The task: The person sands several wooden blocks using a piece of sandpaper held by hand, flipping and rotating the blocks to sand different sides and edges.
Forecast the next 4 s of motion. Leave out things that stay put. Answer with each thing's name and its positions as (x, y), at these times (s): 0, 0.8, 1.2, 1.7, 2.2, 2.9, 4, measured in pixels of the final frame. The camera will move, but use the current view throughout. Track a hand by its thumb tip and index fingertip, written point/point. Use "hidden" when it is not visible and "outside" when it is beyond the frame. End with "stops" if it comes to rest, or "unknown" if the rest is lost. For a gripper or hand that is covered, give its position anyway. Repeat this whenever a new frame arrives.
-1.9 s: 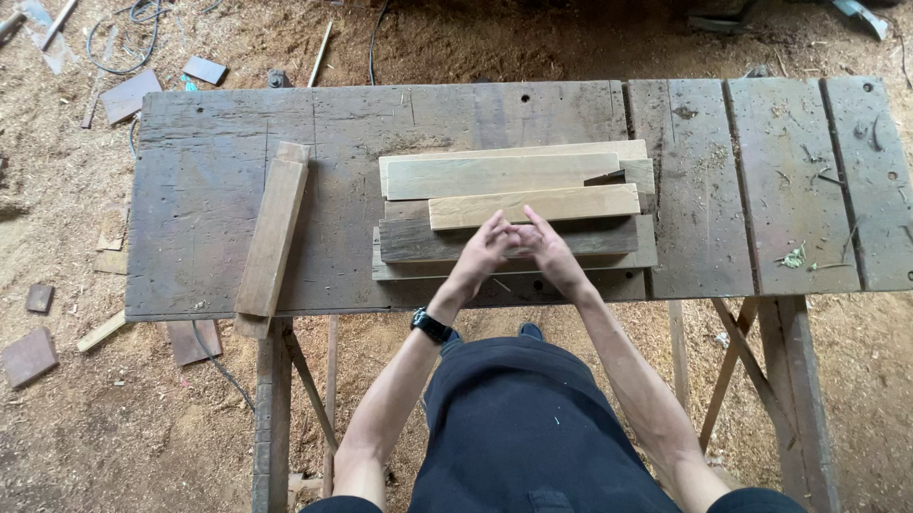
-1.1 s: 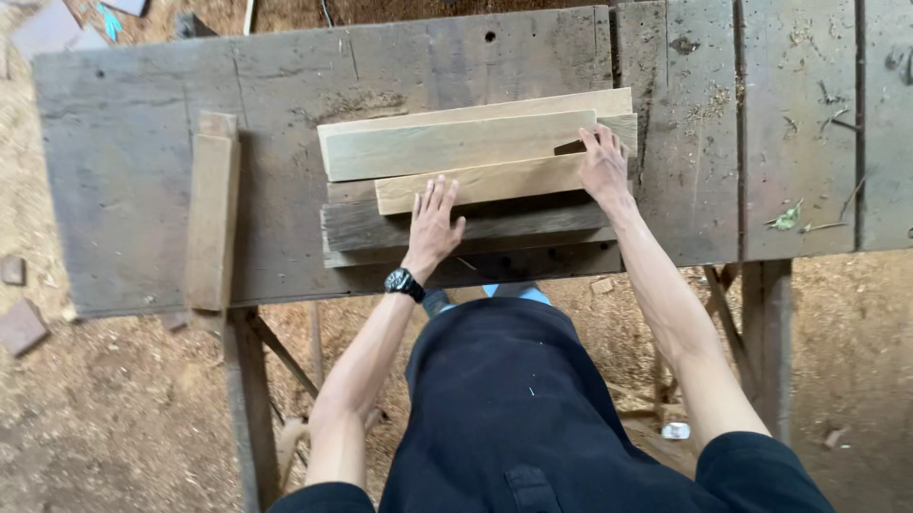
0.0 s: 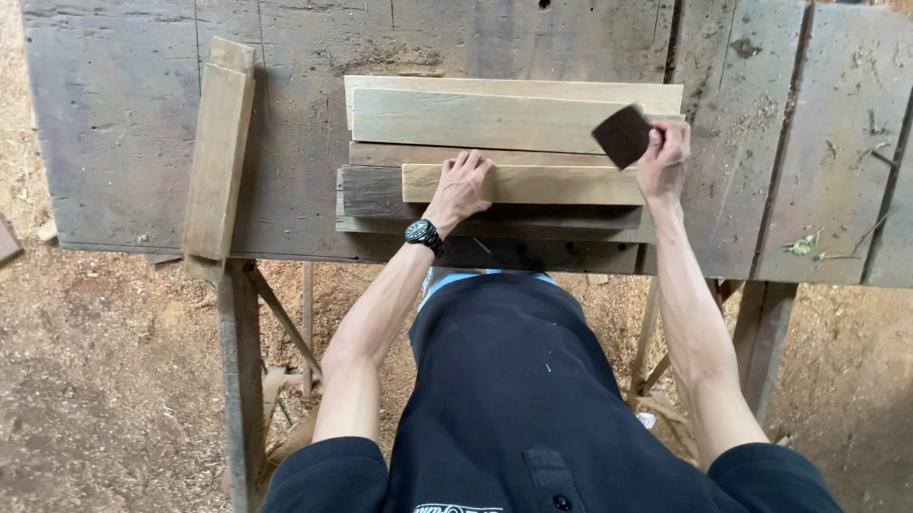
dark brown sandpaper piece: (623, 135) (577, 182) (578, 198) (600, 185) (631, 176) (617, 171) (531, 175)
left hand: (485, 208)/(490, 163) (484, 220)/(483, 172) (483, 222)/(482, 175) (474, 220)/(471, 171) (474, 220)/(471, 172) (481, 217)/(479, 169) (488, 215)/(486, 166)
right hand: (657, 130)/(655, 127) (569, 200)/(575, 177) (572, 214)/(560, 201) (578, 200)/(569, 181) (598, 197)/(592, 178) (594, 192)/(599, 164) (548, 204)/(539, 174)

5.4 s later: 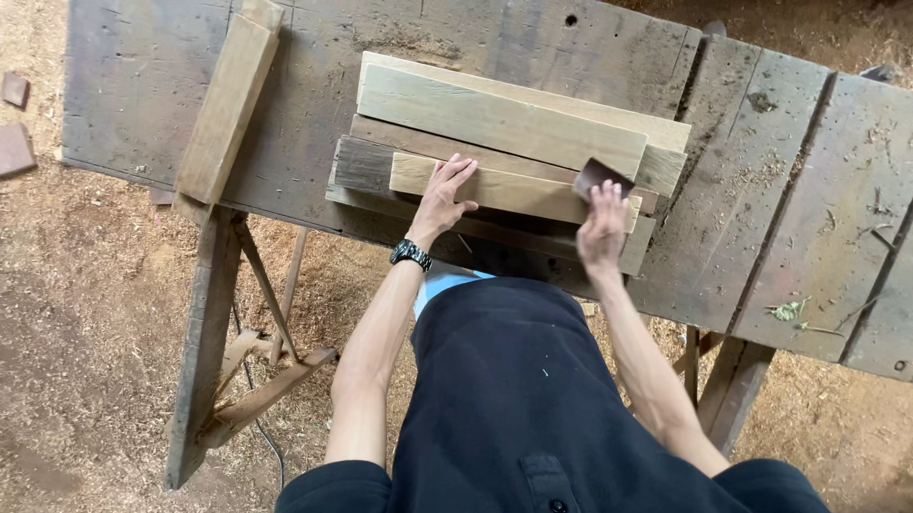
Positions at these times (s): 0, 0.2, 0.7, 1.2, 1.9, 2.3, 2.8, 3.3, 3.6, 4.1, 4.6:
light yellow wooden block: (514, 192) (513, 190) (511, 185) (508, 194) (511, 195) (481, 200) (479, 226) (462, 201) (399, 200) (333, 194) (326, 169)
dark brown sandpaper piece: (603, 184) (533, 202) (538, 200) (478, 192) (458, 185) (417, 166) (416, 174) (432, 179) (375, 145) (389, 166) (381, 166)
left hand: (475, 208)/(477, 161) (475, 205)/(476, 160) (477, 201)/(477, 159) (485, 226)/(505, 185) (478, 200)/(475, 172) (426, 183)/(433, 155) (427, 186)/(431, 158) (443, 206)/(449, 173) (389, 157)/(389, 131) (387, 183)/(402, 157) (369, 214)/(390, 171)
right hand: (600, 204)/(596, 183) (551, 230)/(529, 205) (550, 229)/(533, 203) (489, 232)/(482, 204) (574, 240)/(595, 191) (555, 266)/(575, 222) (539, 283)/(548, 233) (656, 244)/(575, 196) (488, 282)/(529, 204) (495, 276)/(446, 204) (463, 196)/(419, 147)

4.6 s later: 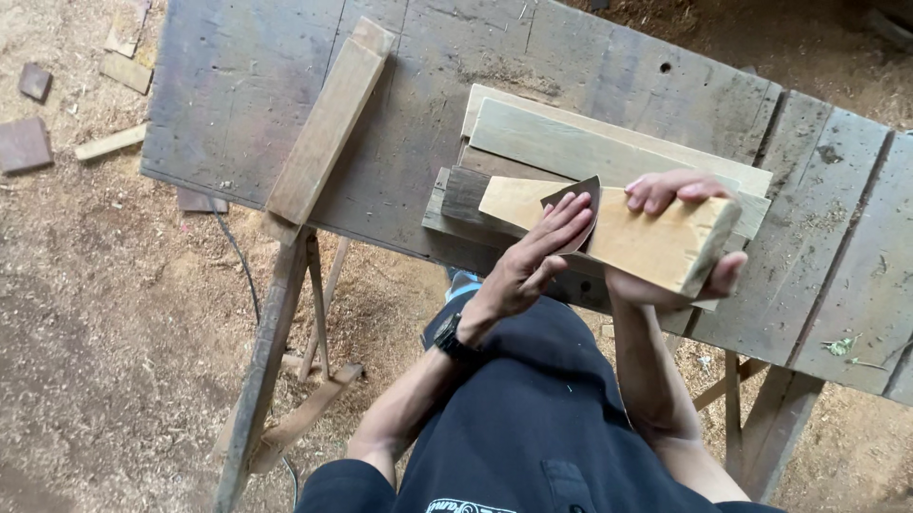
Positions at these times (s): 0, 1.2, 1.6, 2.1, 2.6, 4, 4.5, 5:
light yellow wooden block: (596, 225) (669, 305) (691, 298) (693, 281) (695, 282) (654, 306) (687, 300) (688, 317)
dark brown sandpaper piece: (572, 215) (616, 262) (530, 214) (586, 221) (687, 255) (536, 204) (522, 199) (526, 221)
left hand: (556, 259)/(579, 220) (612, 284)/(632, 261) (542, 224)/(552, 203) (588, 235)/(605, 210) (686, 277)/(710, 249) (536, 215)/(540, 195) (525, 202)/(530, 193) (522, 232)/(530, 203)
right hand: (746, 260)/(684, 210) (790, 340)/(750, 303) (822, 312)/(771, 293) (847, 294)/(800, 270) (877, 290)/(813, 260) (765, 316)/(723, 285) (790, 304)/(748, 271) (791, 319)/(744, 287)

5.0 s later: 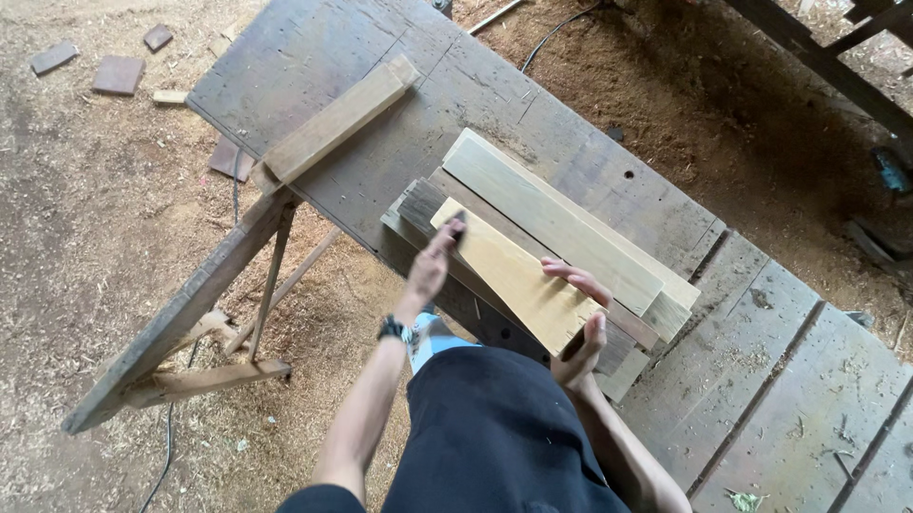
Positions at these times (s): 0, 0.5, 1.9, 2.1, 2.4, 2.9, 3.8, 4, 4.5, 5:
light yellow wooden block: (509, 272) (492, 268) (460, 226) (460, 221) (464, 234) (483, 266) (499, 292) (491, 288) (459, 267) (433, 240)
dark brown sandpaper piece: (455, 229) (461, 240) (476, 233) (488, 247) (437, 212) (434, 215) (483, 261) (457, 228) (459, 237) (469, 252)
left hand: (447, 234)/(465, 219) (451, 246)/(472, 236) (454, 236)/(486, 237) (460, 263)/(494, 256) (438, 216)/(457, 209) (437, 210)/(451, 205) (469, 262)/(492, 258) (449, 229)/(465, 219) (448, 233)/(468, 226) (448, 246)/(482, 250)
right hand: (598, 313)/(570, 279) (580, 319)/(555, 284) (552, 264)/(529, 235) (556, 261)/(537, 224) (548, 266)/(534, 222) (561, 322)/(542, 286) (569, 365)/(552, 333) (568, 365)/(547, 332) (531, 353)/(517, 316) (497, 306)/(496, 267)

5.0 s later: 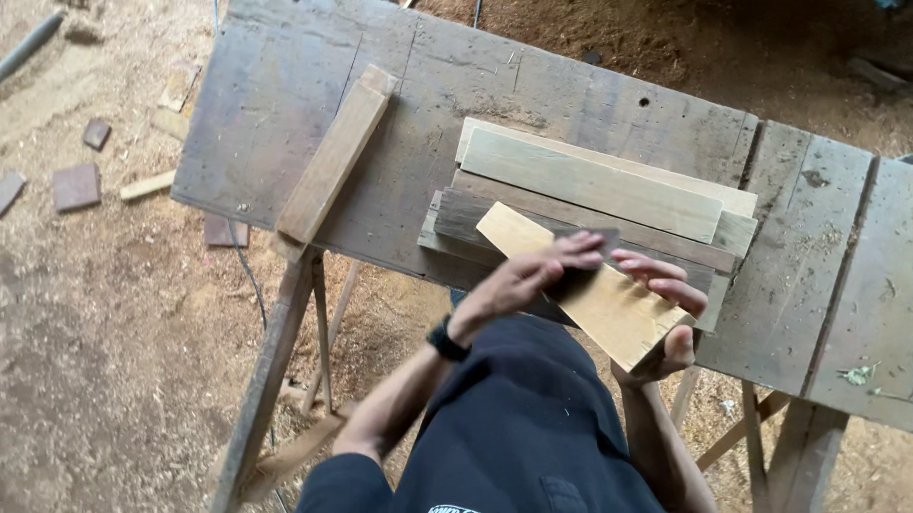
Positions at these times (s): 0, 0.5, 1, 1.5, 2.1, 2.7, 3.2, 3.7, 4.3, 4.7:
light yellow wooden block: (573, 281) (571, 273) (583, 271) (603, 264) (601, 259) (577, 257) (566, 261) (571, 265) (606, 265) (602, 265)
dark brown sandpaper piece: (579, 262) (535, 239) (522, 236) (601, 244) (564, 233) (559, 236) (566, 248) (594, 264) (599, 261) (541, 248)
left hand: (558, 266)/(589, 254) (526, 243)/(550, 235) (525, 232)/(541, 216) (570, 259)/(595, 243) (533, 265)/(569, 237) (530, 252)/(560, 234) (522, 278)/(559, 254) (547, 285)/(579, 271) (567, 291)/(600, 262) (531, 285)/(545, 249)
right hand: (688, 330)/(655, 287) (688, 312)/(660, 267) (714, 293)/(677, 248) (742, 275)/(694, 241) (743, 274)/(702, 224) (715, 275)/(676, 230) (691, 273)/(670, 211) (690, 282)/(659, 222) (739, 280)/(700, 224) (725, 278)/(684, 228)

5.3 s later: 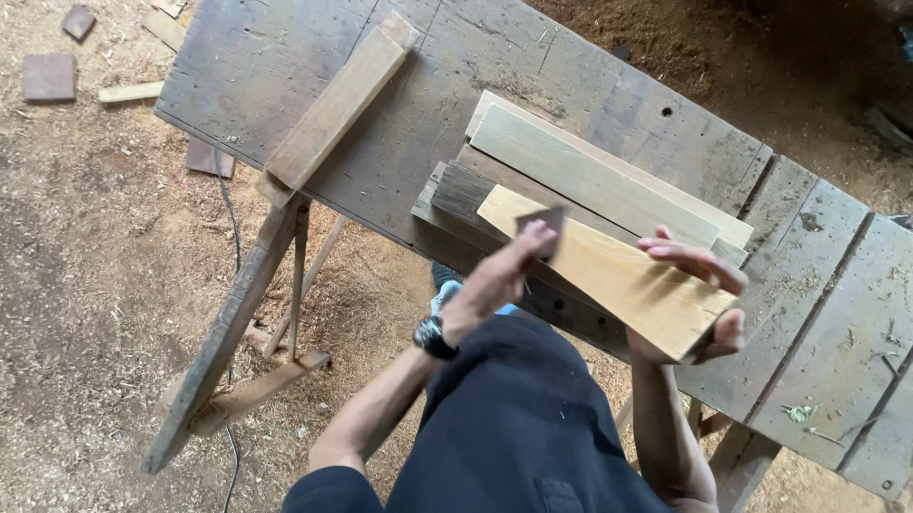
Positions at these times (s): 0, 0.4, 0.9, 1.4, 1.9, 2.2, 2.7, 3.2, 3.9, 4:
light yellow wooden block: (592, 264) (593, 255) (592, 249) (594, 242) (613, 263) (620, 264) (629, 266) (604, 265) (582, 266) (582, 270)
dark brown sandpaper piece: (541, 232) (495, 198) (497, 202) (491, 199) (493, 196) (567, 236) (584, 239) (550, 229) (575, 247) (556, 234)
left hand: (533, 264)/(556, 246) (485, 224)/(503, 199) (490, 234)/(506, 198) (490, 225)/(506, 197) (502, 212)/(516, 187) (535, 270)/(577, 239) (554, 271)/(589, 242) (511, 256)/(565, 230) (539, 273)/(570, 260) (517, 254)/(554, 243)
right hand: (743, 316)/(697, 263) (762, 316)/(714, 256) (769, 296)/(711, 235) (766, 285)/(715, 233) (766, 307)/(720, 260) (766, 310)/(727, 263) (778, 308)/(734, 264) (756, 319)/(716, 272) (731, 344)/(697, 288) (730, 346)/(695, 290)

